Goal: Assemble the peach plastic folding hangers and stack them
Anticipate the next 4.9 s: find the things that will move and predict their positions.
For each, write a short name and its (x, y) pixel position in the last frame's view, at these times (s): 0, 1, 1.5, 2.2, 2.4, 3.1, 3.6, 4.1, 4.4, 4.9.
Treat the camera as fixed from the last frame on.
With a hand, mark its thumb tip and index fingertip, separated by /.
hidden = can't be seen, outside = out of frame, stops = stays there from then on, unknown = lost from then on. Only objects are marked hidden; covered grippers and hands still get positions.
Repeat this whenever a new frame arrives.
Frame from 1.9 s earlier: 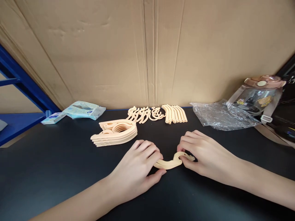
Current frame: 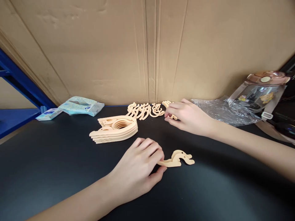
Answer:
peach notched hanger end piece: (173, 165) (173, 167) (175, 166) (173, 168) (174, 168) (177, 169) (182, 182) (188, 188) stops
peach notched hanger end piece: (173, 159) (173, 160) (174, 159) (173, 159) (173, 159) (174, 160) (177, 171) (179, 174) stops
peach plastic hanger hook: hidden (158, 120) (176, 147) (176, 148) (176, 148) (178, 150) (187, 157) (186, 157) (186, 157) (185, 159)
peach curved hanger arm: hidden hidden hidden (183, 110) (185, 110) (187, 102) (170, 136) (173, 138) stops
peach curved hanger arm: hidden hidden hidden (185, 110) (187, 110) (189, 100) (169, 132) (172, 133) stops
left hand: (163, 163)/(161, 166) (166, 168)/(164, 169) (166, 162)/(169, 155) (166, 163)/(167, 159) (165, 162)/(167, 158) (168, 166)/(171, 163) (172, 178)/(179, 177) (154, 145)/(157, 144) (157, 146)/(153, 147) (156, 141)/(153, 142)
right hand: (167, 117)/(168, 119) (166, 125)/(167, 127) (180, 137)/(177, 137) (180, 106)/(183, 103) (182, 108)/(185, 104) (187, 104)/(189, 96) (176, 137)/(172, 132) (189, 153)/(181, 154) (190, 146)/(183, 145) (185, 154)/(185, 157)

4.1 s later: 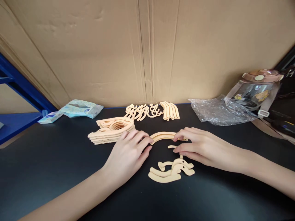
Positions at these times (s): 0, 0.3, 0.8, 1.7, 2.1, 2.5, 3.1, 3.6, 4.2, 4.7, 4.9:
peach plastic hanger hook: (177, 158) (177, 158) (177, 157) (177, 154) (177, 159) (175, 145) (180, 144) (179, 142) (177, 145) (180, 144) (184, 142)
peach curved hanger arm: (167, 138) (167, 137) (167, 138) (134, 141) (119, 158) (117, 155) (142, 155) (153, 153) (142, 146) (138, 150) (132, 149)
left hand: (149, 144)/(152, 144) (152, 146)/(148, 147) (150, 141)/(149, 142) (129, 123)/(136, 122) (168, 168)/(170, 158) (162, 157)/(161, 158) (163, 163)/(170, 155) (165, 162)/(168, 166) (168, 168)/(172, 164) (167, 164)/(171, 156) (163, 156)/(169, 146)
right hand: (182, 151)/(174, 153) (183, 145)/(177, 145) (178, 152)/(178, 155) (179, 151)/(180, 153) (186, 155)/(178, 158) (182, 149)/(175, 144) (178, 144)/(183, 151) (178, 142)/(182, 149) (174, 146)/(180, 155) (177, 145)/(186, 153) (177, 147)/(183, 153)

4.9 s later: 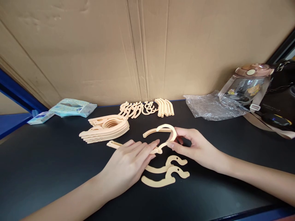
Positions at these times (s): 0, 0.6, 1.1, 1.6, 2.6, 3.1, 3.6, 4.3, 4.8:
peach plastic hanger hook: (173, 138) (148, 128) (149, 128) (151, 129) (153, 133) (151, 130) (152, 128) (161, 132) (164, 123)
peach curved hanger arm: (122, 147) (131, 157) (131, 160) (132, 161) (134, 163) (133, 159) (136, 155) (129, 161) (164, 150)
peach curved hanger arm: (159, 130) (162, 131) (162, 143) (162, 143) (161, 149) (160, 149) (161, 146) (167, 129) (168, 116)
left hand: (153, 153)/(160, 142) (146, 139)/(149, 143) (148, 139)/(152, 141) (151, 142)/(155, 141) (153, 148)/(155, 149) (150, 145)/(153, 144) (148, 143)/(155, 137) (148, 151)/(158, 154) (150, 157)/(155, 151)
right hand: (167, 143)/(173, 149) (173, 130)/(166, 131) (167, 144)/(164, 142) (167, 145)/(163, 141) (168, 149)/(158, 144) (169, 151)/(159, 144) (170, 149)/(161, 144) (169, 139)/(167, 123) (173, 132)/(176, 133)

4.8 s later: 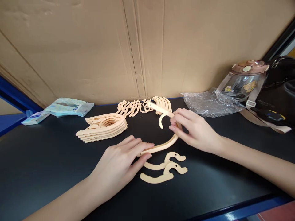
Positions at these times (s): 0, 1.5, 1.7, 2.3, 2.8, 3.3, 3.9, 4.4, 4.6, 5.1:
peach notched hanger end piece: (166, 176) (168, 180) (164, 165) (149, 157) (144, 148) (144, 152) (146, 152) (147, 152) (145, 154) hidden
peach plastic hanger hook: (161, 120) (160, 130) (160, 130) (160, 130) (160, 131) (159, 134) stops
peach curved hanger arm: (165, 112) (161, 125) (160, 125) (161, 125) (161, 126) (160, 129) stops
left hand: (148, 154)/(153, 148) (161, 183)/(159, 178) (152, 163)/(152, 164) (150, 154)/(149, 152) (142, 150)/(139, 159) (151, 156)/(139, 159) (154, 156)/(143, 160) (154, 157)/(141, 160) (154, 157)/(141, 160) (155, 160)/(139, 164)
right hand: (171, 128)/(174, 130) (174, 125)/(164, 125) (171, 137)/(164, 138) (165, 150)/(165, 149) (167, 151)/(166, 143) (166, 153)/(163, 154) (167, 155)/(164, 152) stops

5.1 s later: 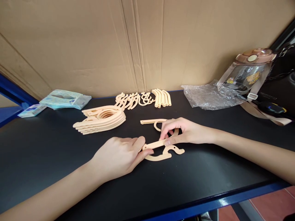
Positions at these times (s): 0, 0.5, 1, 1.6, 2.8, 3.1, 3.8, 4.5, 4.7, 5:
peach notched hanger end piece: hidden hidden hidden hidden (139, 149) (149, 131) (149, 137) (144, 127) (146, 125) (148, 125)
peach plastic hanger hook: (156, 126) (156, 127) (155, 128) (156, 130) (158, 124) (158, 123) (154, 117) (151, 127) (152, 130) (149, 135)
peach curved hanger arm: (160, 143) (161, 144) (161, 146) (162, 146) (162, 141) (163, 140) (153, 142) (147, 143) (142, 148) (140, 126)
peach curved hanger arm: (157, 121) (157, 121) (156, 123) (157, 124) (160, 119) (161, 117) (162, 114) (158, 129) (157, 137) (146, 143)
left hand: (151, 151)/(136, 154) (151, 152)/(148, 142) (150, 153)/(151, 140) (150, 155)/(158, 139) (146, 147)/(139, 151) (138, 140)/(151, 143) (145, 144)/(149, 138) (140, 133)/(145, 130) (143, 138)/(150, 133) (143, 137)/(149, 131)
right hand: (164, 147)/(161, 145) (165, 148)/(162, 145) (165, 150)/(162, 147) (166, 149)/(162, 148) (166, 144)/(163, 143) (169, 131)/(163, 132) (163, 129)/(159, 123) (164, 132)/(160, 131) (163, 139)/(158, 137) (162, 146)/(151, 142)

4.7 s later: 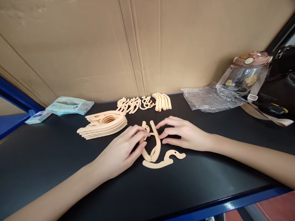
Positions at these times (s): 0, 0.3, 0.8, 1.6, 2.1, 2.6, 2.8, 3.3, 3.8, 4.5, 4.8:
peach notched hanger end piece: (166, 162) (166, 162) (168, 160) (171, 135) (176, 135) (176, 137) (176, 137) (177, 138) (176, 144) (179, 144) (180, 143)
peach plastic hanger hook: (153, 134) (150, 139) (148, 141) (148, 135) (149, 131) (148, 134) stops
peach curved hanger arm: (144, 152) (141, 130) (140, 130) (138, 132) (139, 127) (139, 130) stops
peach curved hanger arm: (158, 141) (147, 147) (149, 149) (159, 143) (161, 147) (157, 149) (157, 149) (157, 150) (156, 148) stops
left hand: (144, 142)/(151, 137) (144, 141)/(150, 135) (141, 138)/(148, 137) (161, 145)/(159, 143) (159, 148)/(161, 150) (164, 150)/(158, 149) (163, 151)/(157, 150) (164, 151)/(157, 151) (163, 150)/(158, 150) (163, 150)/(164, 144) (163, 148)/(163, 141)
right hand: (164, 143)/(159, 141) (163, 150)/(152, 146) (175, 156)/(168, 165) (175, 137)/(176, 140) (178, 131)/(180, 140) (175, 138)/(168, 141) (173, 139)/(169, 143) (173, 141)/(171, 144) (174, 150)/(170, 150) (177, 149)/(169, 147) (176, 149)/(169, 146)

